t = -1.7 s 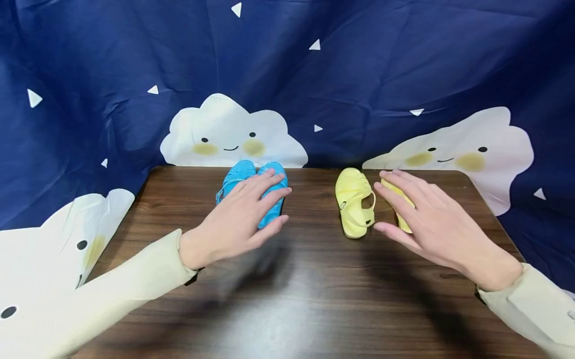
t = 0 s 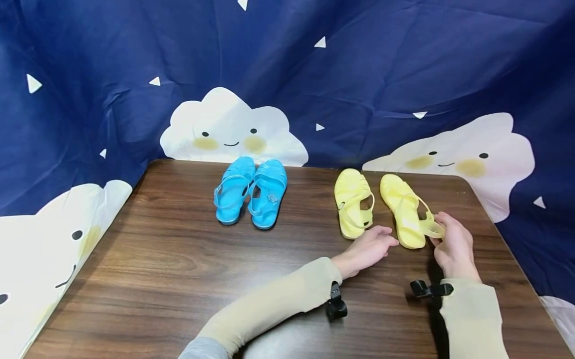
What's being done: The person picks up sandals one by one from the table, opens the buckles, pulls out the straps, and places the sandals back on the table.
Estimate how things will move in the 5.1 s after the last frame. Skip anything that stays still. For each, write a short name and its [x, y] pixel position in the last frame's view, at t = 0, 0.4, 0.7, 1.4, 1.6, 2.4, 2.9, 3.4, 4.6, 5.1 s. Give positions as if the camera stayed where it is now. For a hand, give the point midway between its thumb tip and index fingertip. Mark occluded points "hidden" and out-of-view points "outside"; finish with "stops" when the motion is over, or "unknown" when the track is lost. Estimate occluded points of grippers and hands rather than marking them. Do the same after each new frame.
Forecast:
yellow sandal: [404, 210] [404, 211] [404, 211] [401, 211] [400, 211] [410, 203] [411, 194] [396, 187] [325, 205] [313, 219]
left hand: [402, 236] [407, 227] [408, 223] [404, 221] [404, 222] [412, 218] [410, 219] [391, 209] [318, 220] [306, 236]
right hand: [439, 211] [432, 212] [429, 214] [420, 222] [420, 224] [428, 222] [427, 219] [413, 215] [347, 222] [335, 235]

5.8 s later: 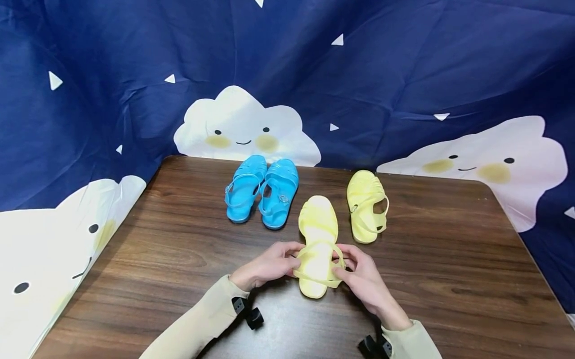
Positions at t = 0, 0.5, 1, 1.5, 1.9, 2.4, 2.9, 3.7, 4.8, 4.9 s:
left hand: [311, 256] [311, 261] [311, 261] [312, 264] [312, 267] [316, 264] [314, 260] [332, 268] [333, 274] [333, 274]

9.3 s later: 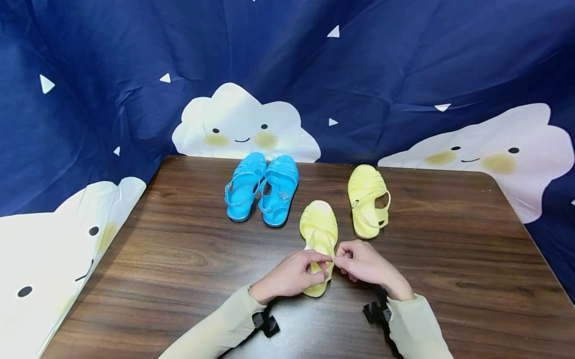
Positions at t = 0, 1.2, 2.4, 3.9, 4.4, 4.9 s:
left hand: [335, 268] [336, 261] [336, 254] [332, 252] [338, 256] [336, 255]

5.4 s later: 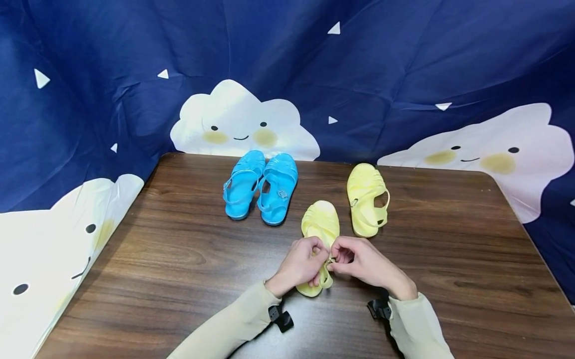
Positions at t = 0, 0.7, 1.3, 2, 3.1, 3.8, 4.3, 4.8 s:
left hand: [334, 255] [331, 250] [333, 253] [338, 255] [339, 259] [326, 237] stops
right hand: [338, 264] [336, 267] [343, 267] [352, 262] [351, 263] [354, 258] [346, 254] [342, 246]

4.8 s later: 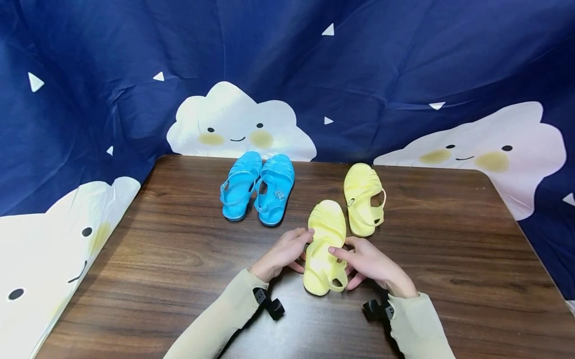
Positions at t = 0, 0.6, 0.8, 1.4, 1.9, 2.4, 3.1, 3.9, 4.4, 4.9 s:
yellow sandal: [324, 247] [325, 246] [324, 241] [326, 231] [330, 226] [343, 220] [391, 211] [416, 215] [418, 222] [414, 231]
left hand: [321, 236] [322, 231] [321, 227] [321, 221] [326, 221] [340, 219] [387, 218] [418, 230] [418, 233] [416, 239]
right hand: [339, 245] [341, 243] [342, 238] [346, 229] [351, 225] [365, 218] [413, 211] [440, 218] [440, 223] [436, 229]

